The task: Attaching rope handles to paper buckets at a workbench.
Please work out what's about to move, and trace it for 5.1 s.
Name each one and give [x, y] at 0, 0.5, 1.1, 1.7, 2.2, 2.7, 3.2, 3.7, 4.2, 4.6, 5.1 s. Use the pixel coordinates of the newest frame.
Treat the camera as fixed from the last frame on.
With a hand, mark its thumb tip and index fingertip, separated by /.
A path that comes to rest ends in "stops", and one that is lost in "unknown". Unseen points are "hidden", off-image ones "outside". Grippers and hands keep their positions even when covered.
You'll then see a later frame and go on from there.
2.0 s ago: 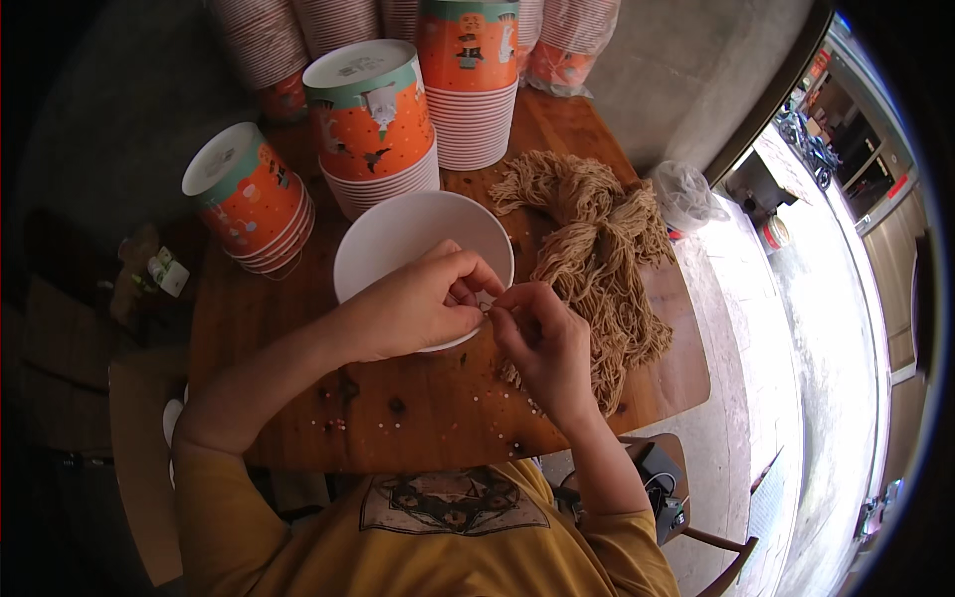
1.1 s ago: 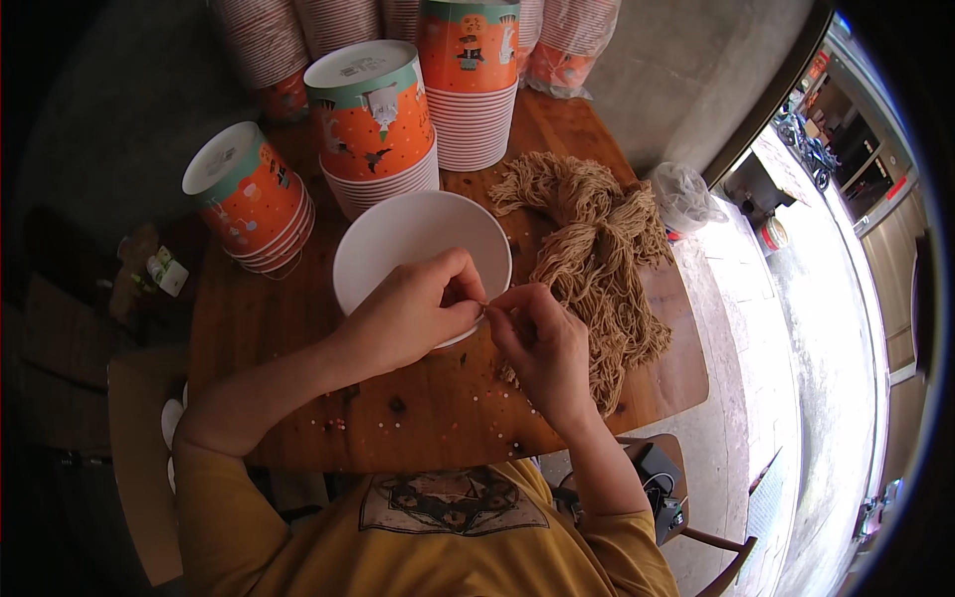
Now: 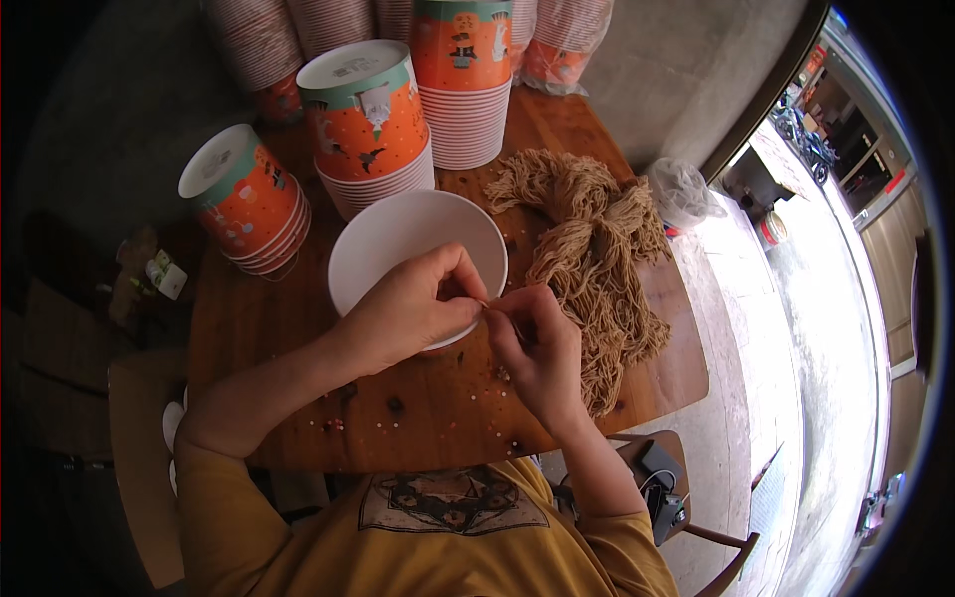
tan rope strand: [486, 304] [496, 309] [501, 313] [504, 316] [506, 319] [510, 322] [502, 319] [498, 324] stops
left hand: [477, 307]/[475, 295] [485, 311]/[498, 265] [493, 315]/[497, 264] [491, 314]/[490, 277] [495, 313]/[491, 280] [494, 315]/[492, 285] [491, 331]/[501, 292] [475, 333]/[478, 321] [491, 327]/[485, 324] stops
right hand: [490, 318]/[504, 311] [498, 317]/[508, 312] [518, 328]/[519, 313] [517, 313]/[512, 317] [520, 318]/[518, 319] [526, 313]/[519, 313] [508, 326]/[517, 322] [508, 329]/[514, 322] [509, 332]/[513, 321] stops

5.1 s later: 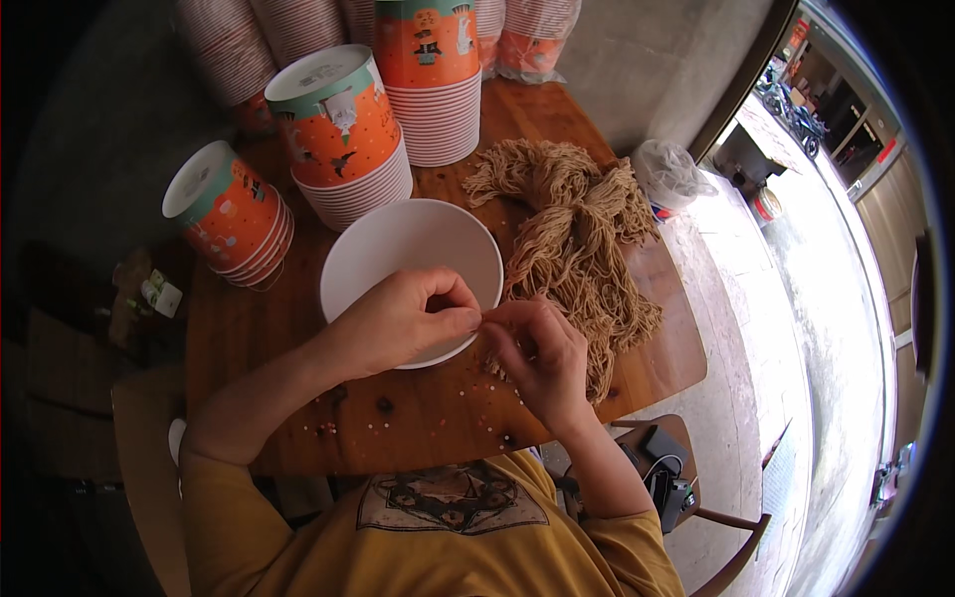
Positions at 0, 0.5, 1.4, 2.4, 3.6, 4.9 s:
orange paper bucket: [410, 267] [410, 267] [410, 267] [432, 284] [414, 268] [369, 294]
tan rope strand: [482, 319] [491, 325] [481, 327] [429, 335] [413, 295] [422, 226]
left hand: [476, 318]/[470, 321] [475, 317]/[467, 319] [475, 319]/[465, 316] [376, 357]/[383, 349] [393, 351]/[386, 334] [460, 334]/[477, 318]
right hand: [489, 331]/[497, 315] [499, 346]/[511, 323] [487, 340]/[500, 323] [455, 310]/[458, 299] [421, 273]/[436, 271] [495, 201]/[463, 195]

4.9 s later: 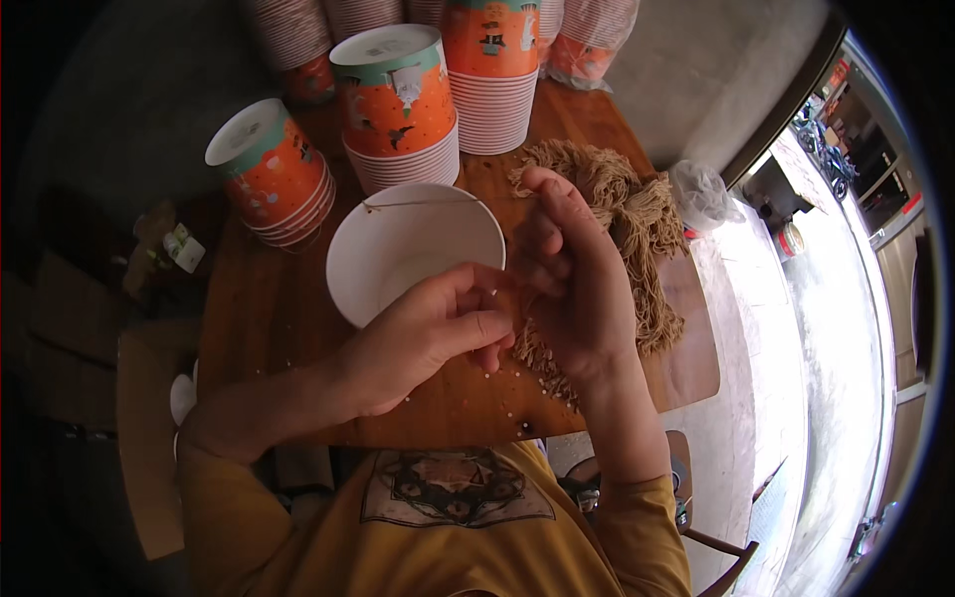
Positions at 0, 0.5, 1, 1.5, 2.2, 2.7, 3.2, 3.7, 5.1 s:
orange paper bucket: [416, 258] [416, 258] [416, 258] [416, 258] [416, 258] [416, 258] [445, 230] [371, 239] [372, 219]
tan rope strand: [485, 200] [531, 306] [500, 259] [542, 318] [541, 276] [536, 261] [536, 246] [378, 288] [418, 265]
left hand: [507, 308]/[523, 297] [489, 416]/[484, 446] [473, 373]/[477, 339] [509, 392]/[520, 404] [458, 386]/[452, 376] [465, 379]/[459, 369] [457, 298]/[459, 276] [370, 281]/[383, 265] [399, 271]/[402, 260]
right hand: [558, 186]/[528, 177] [549, 203]/[529, 196] [540, 261]/[517, 258] [559, 251]/[537, 242] [477, 396]/[474, 355] [477, 382]/[479, 340] [486, 334]/[487, 322] [403, 324]/[378, 308] [421, 279]/[424, 281]

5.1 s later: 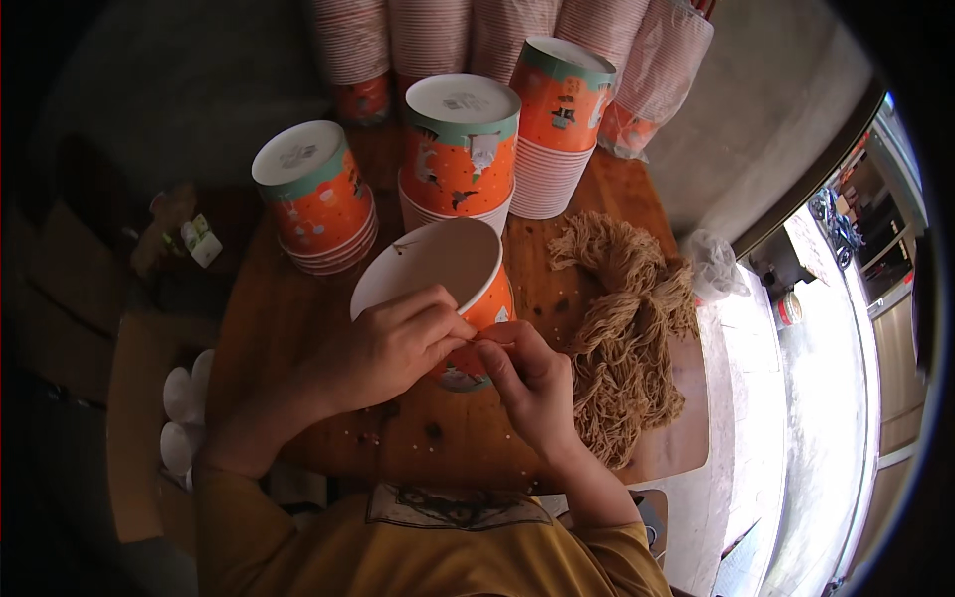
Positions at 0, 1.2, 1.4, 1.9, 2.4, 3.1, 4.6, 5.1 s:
orange paper bucket: [445, 296] [457, 296] [457, 298] [454, 300] [442, 310] [448, 324] stops
tan rope strand: [475, 340] [468, 363] [457, 344] [434, 305] [411, 265] [489, 334] [523, 352] [528, 368]
left hand: [457, 344]/[464, 337] [463, 347]/[477, 319] [465, 347]/[479, 320] [469, 353]/[483, 325] [488, 342]/[486, 343] [482, 325]/[485, 321] [494, 344]/[492, 346] [519, 371]/[522, 371]
right hand: [474, 353]/[474, 352] [488, 351]/[500, 356] [488, 354]/[497, 360] [488, 352]/[499, 356] [495, 358]/[509, 356] [496, 357]/[501, 347] [538, 319]/[533, 310] [513, 326]/[499, 320]

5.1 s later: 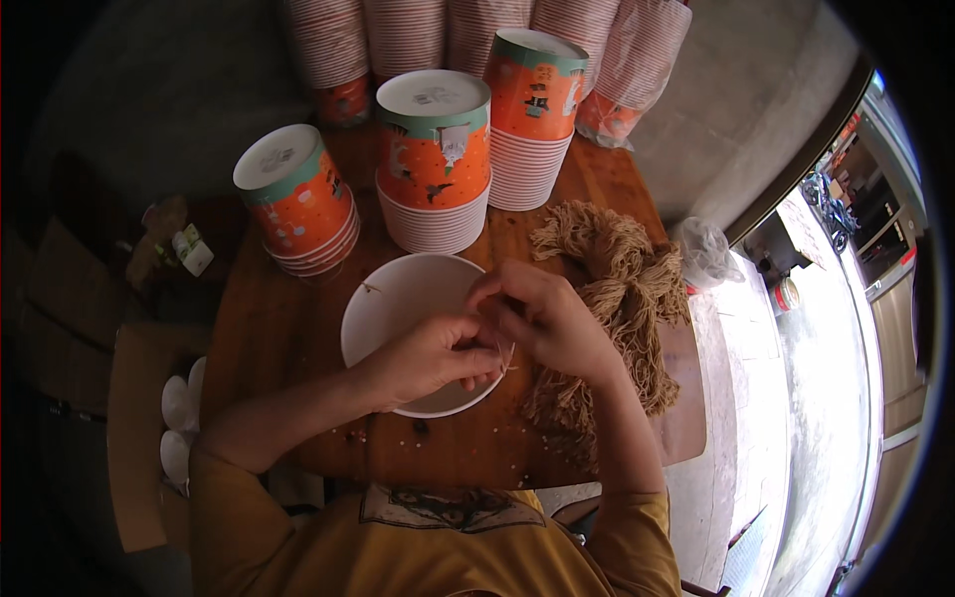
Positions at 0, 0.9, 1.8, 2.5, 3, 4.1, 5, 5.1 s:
tan rope strand: [509, 358] [509, 329] [500, 344] [501, 346] [499, 355] [504, 340] stops
left hand: [500, 362]/[504, 363] [503, 337]/[503, 347] [498, 344]/[503, 335] [491, 345]/[495, 334] [488, 360]/[498, 339] [488, 338]/[495, 329] [478, 339]/[473, 338] [482, 338]/[479, 338]
right hand: [492, 316]/[476, 310] [513, 362]/[524, 349] [504, 371]/[507, 357] [504, 375]/[501, 359] [504, 362]/[514, 351] [520, 344]/[517, 342] [511, 342]/[507, 341] [512, 344]/[509, 342]

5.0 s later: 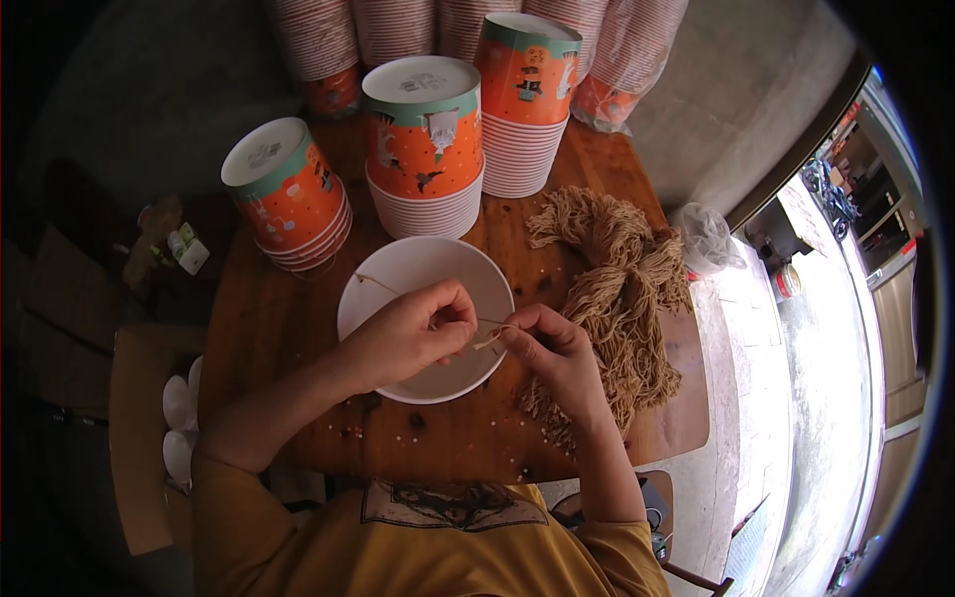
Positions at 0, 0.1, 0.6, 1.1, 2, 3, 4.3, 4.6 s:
tan rope strand: [494, 328] [495, 329] [499, 325] [497, 311] [518, 313] [510, 294] [492, 314] [497, 317]
left hand: [472, 333]/[467, 332] [476, 332]/[473, 331] [493, 347]/[496, 343] [470, 300]/[476, 306] [484, 337]/[478, 348] [449, 325]/[445, 322] [454, 320]/[447, 318] [481, 330]/[471, 326]
right hand: [507, 335]/[503, 334] [508, 337]/[504, 335] [514, 330]/[510, 328] [521, 335]/[522, 338] [555, 305]/[550, 305] [541, 305]/[533, 279] [570, 309]/[577, 271] [502, 338]/[506, 324]

